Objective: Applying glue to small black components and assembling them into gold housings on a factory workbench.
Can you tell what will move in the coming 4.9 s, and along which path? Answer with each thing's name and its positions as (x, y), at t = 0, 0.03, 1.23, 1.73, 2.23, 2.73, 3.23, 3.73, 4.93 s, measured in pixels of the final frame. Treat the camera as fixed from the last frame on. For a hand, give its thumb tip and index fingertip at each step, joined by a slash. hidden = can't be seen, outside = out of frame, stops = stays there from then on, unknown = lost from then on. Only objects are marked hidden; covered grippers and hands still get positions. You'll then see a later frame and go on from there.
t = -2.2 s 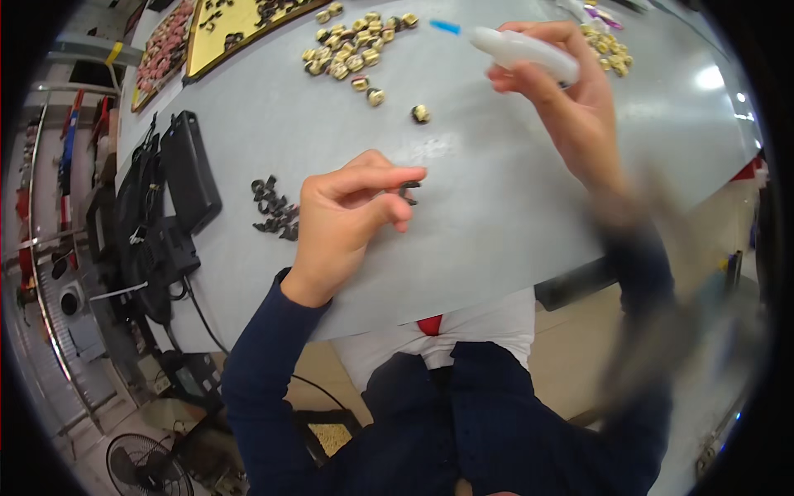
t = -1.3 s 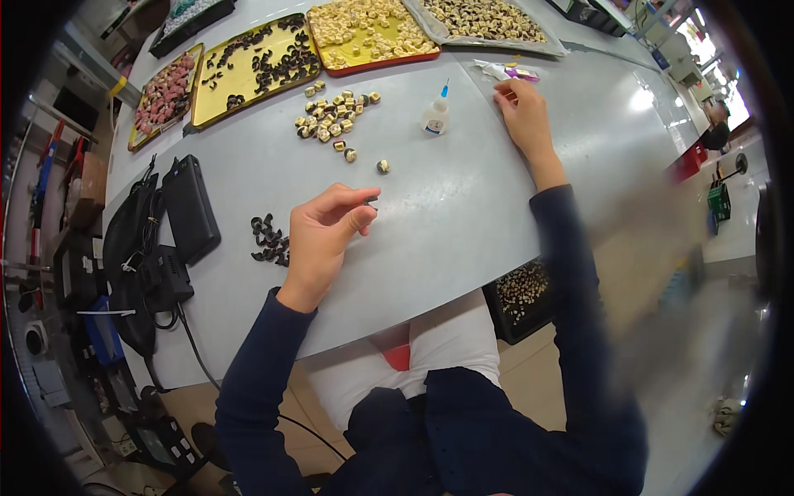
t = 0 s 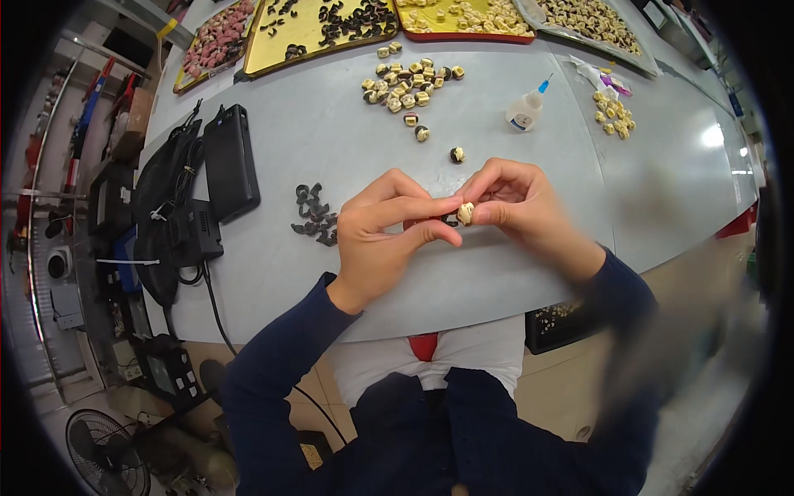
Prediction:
glue bottle with blue nozzle: (525, 112) (525, 112) (525, 112) (526, 110) (538, 129) (540, 149) (538, 165) (534, 170) (546, 169)
small black curved component: (452, 219) (450, 220) (461, 142) stops
small gold housing: (465, 213) (463, 217) (464, 141) stops
small black curved component: hidden hidden hidden hidden (465, 226) (483, 241) (484, 251) stops
left hand: (454, 237)/(454, 198) (454, 238)/(455, 199) (322, 190)/(317, 180) (357, 176)/(364, 159) (457, 216)/(462, 214) (482, 257)/(489, 229) (481, 271)/(487, 239) stops
right hand: (469, 220)/(466, 203) (470, 221)/(467, 204) (505, 147)/(513, 111) (525, 119)/(534, 92) (558, 120)/(529, 102) (580, 123)/(525, 122) (572, 149)/(523, 146) (571, 150)/(520, 146) (588, 167)/(533, 146)

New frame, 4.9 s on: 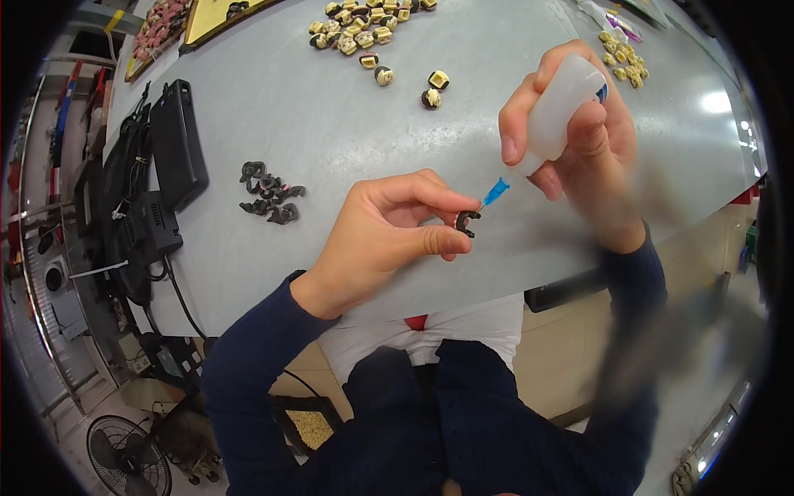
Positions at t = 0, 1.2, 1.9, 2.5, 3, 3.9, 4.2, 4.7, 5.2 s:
glue bottle with blue nozzle: (556, 114) (522, 45) stops
small black curved component: (466, 223) (440, 186) (430, 177) (415, 170) (427, 178) (468, 110) (476, 88) (473, 100) (468, 96)
small gold housing: hidden hidden (629, 56) (454, 154) (443, 176) (474, 104) (477, 95) (480, 96) (474, 98)
left hand: (468, 254)/(473, 209) (437, 212)/(444, 176) (429, 202)/(432, 164) (425, 196)/(421, 155) (433, 202)/(430, 158) (261, 175)/(256, 156) (307, 199)/(303, 173) (305, 189)/(300, 178) (304, 171)/(303, 156)
right hand: (621, 116)/(533, 83) (593, 49)/(602, 29) (635, 70)/(621, 42) (464, 169)/(426, 138) (455, 182)/(441, 144) (478, 116)/(457, 99) (483, 101)/(459, 72) (502, 86)/(451, 69) (492, 95)/(458, 71)

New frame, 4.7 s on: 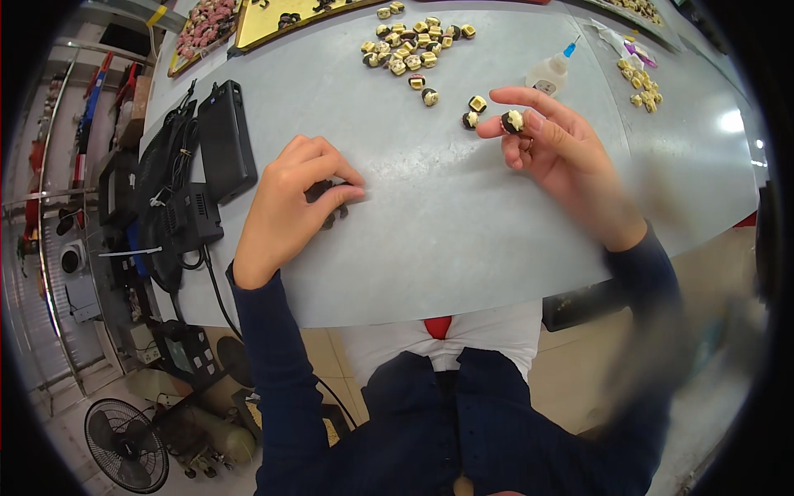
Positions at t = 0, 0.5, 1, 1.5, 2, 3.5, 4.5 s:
glue bottle with blue nozzle: (548, 74) (548, 74) (548, 74) (548, 74) (543, 77) (568, 125) (558, 150)
small black curved component: (507, 124) (503, 119) (511, 114) (518, 109) stops
small black curved component: hidden hidden hidden hidden hidden (486, 226) (491, 247)
left hand: (352, 194)/(350, 182) (355, 176)/(357, 162) (343, 158)/(349, 146) (377, 170)/(392, 156) (432, 198)/(433, 193) (484, 239)/(486, 209) (483, 259)/(496, 232)
right hand: (534, 113)/(490, 96) (524, 120)/(495, 97) (529, 115)/(518, 109) (608, 84)/(602, 67) (532, 91)/(554, 65) (616, 107)/(541, 100) (609, 150)/(532, 128)

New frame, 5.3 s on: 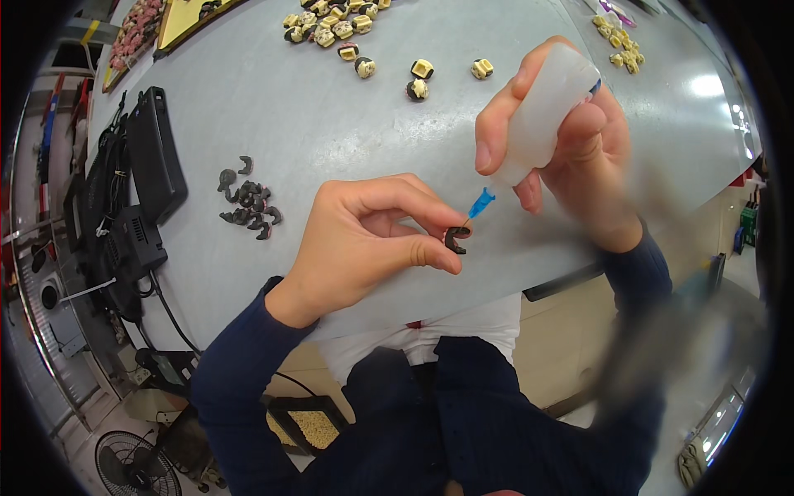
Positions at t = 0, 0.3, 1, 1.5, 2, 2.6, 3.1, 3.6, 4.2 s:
glue bottle with blue nozzle: (546, 114) (550, 118) (590, 35) (531, 27) stops
small black curved component: (455, 239) (455, 241) (439, 226) (431, 205) (427, 195) (424, 193) (402, 179) (395, 195) (415, 191)
small gold housing: hidden hidden hidden hidden hidden hidden (633, 12) (484, 136) (429, 185)
left hand: (446, 257)/(461, 224) (447, 257)/(461, 225) (427, 245)/(436, 212) (429, 217)/(429, 187) (423, 206)/(430, 179) (421, 211)/(425, 183) (405, 192)/(404, 161) (400, 198)/(394, 174) (420, 206)/(411, 174)
right hand: (623, 121)/(514, 86) (623, 122)/(517, 89) (594, 43)/(552, 25) (517, 41)/(538, 11) (580, 45)/(591, 32) (590, 36)/(594, 27) (629, 20)/(629, 11) (489, 140)/(482, 116) (446, 181)/(448, 150)

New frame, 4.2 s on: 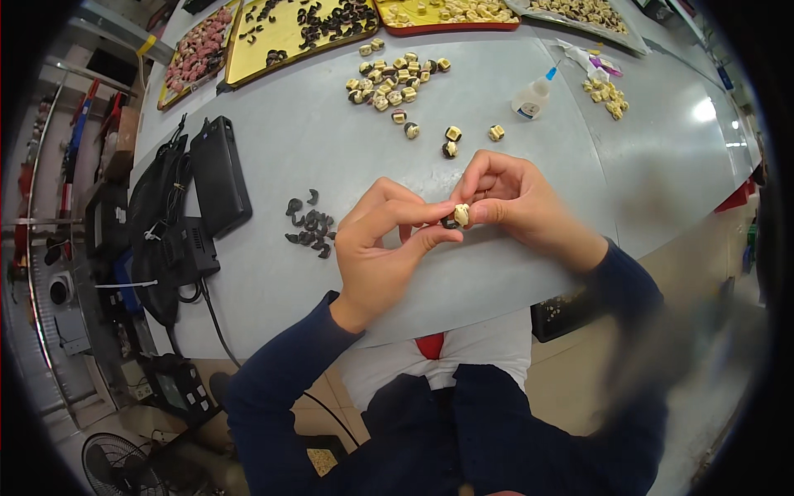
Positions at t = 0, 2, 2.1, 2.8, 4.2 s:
glue bottle with blue nozzle: (531, 99) (546, 88) (543, 90) (507, 166) (509, 170)
small black curved component: (449, 222) (493, 136) stops
small gold housing: (462, 215) (497, 132) stops
small black curved component: hidden (413, 200) (420, 207) (452, 248) (453, 252)
left hand: (451, 235)/(447, 209) (403, 206)/(412, 185) (410, 213)/(419, 188) (469, 278)/(449, 169) (472, 279)/(458, 188)
right hand: (470, 216)/(471, 195) (548, 89)/(545, 64) (549, 93)/(541, 68) (526, 153)/(492, 153) (512, 165)/(497, 163)

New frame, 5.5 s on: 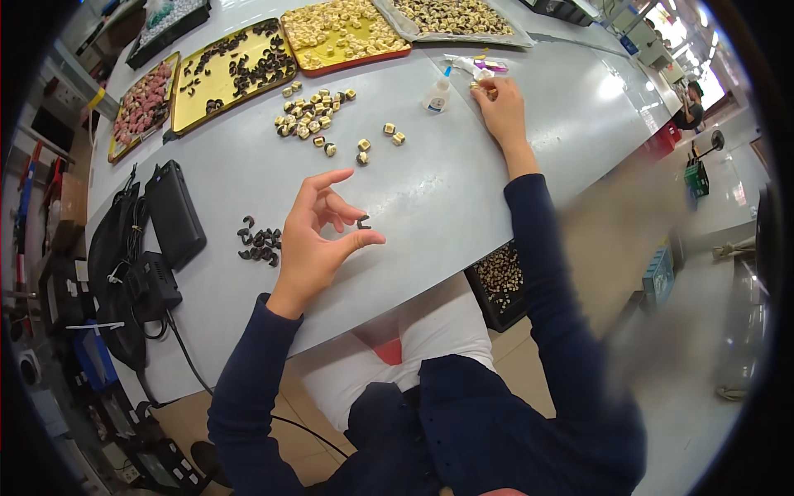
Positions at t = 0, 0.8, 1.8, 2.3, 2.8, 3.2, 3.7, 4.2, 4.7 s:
glue bottle with blue nozzle: (438, 95) (438, 95) (438, 95) (438, 95) (438, 95) (438, 95) (438, 95) (440, 85) (409, 125)
small black curved component: (362, 223) (341, 205) (350, 212) (352, 213) (367, 168) (375, 141) hidden hidden hidden
small gold housing: hidden (365, 168) (361, 211) (361, 211) (372, 170) (379, 143) hidden hidden hidden
small black curved component: hidden hidden hidden hidden hidden hidden hidden (339, 210) (375, 228)
left hand: (382, 238)/(350, 176) (360, 215)/(320, 176) (371, 225)/(336, 186) (369, 221)/(342, 189) (271, 208)/(265, 185) (248, 232)/(251, 219) (254, 229)/(251, 225) (343, 216)/(342, 205) (383, 240)/(373, 219)
right hand: (475, 90)/(484, 85) (376, 170)/(371, 157) (372, 207)/(364, 204) (368, 206)/(360, 201) (374, 170)/(358, 165) (382, 151)/(370, 141) (450, 88)/(470, 69) (440, 82)/(449, 73) (427, 100)/(395, 102)

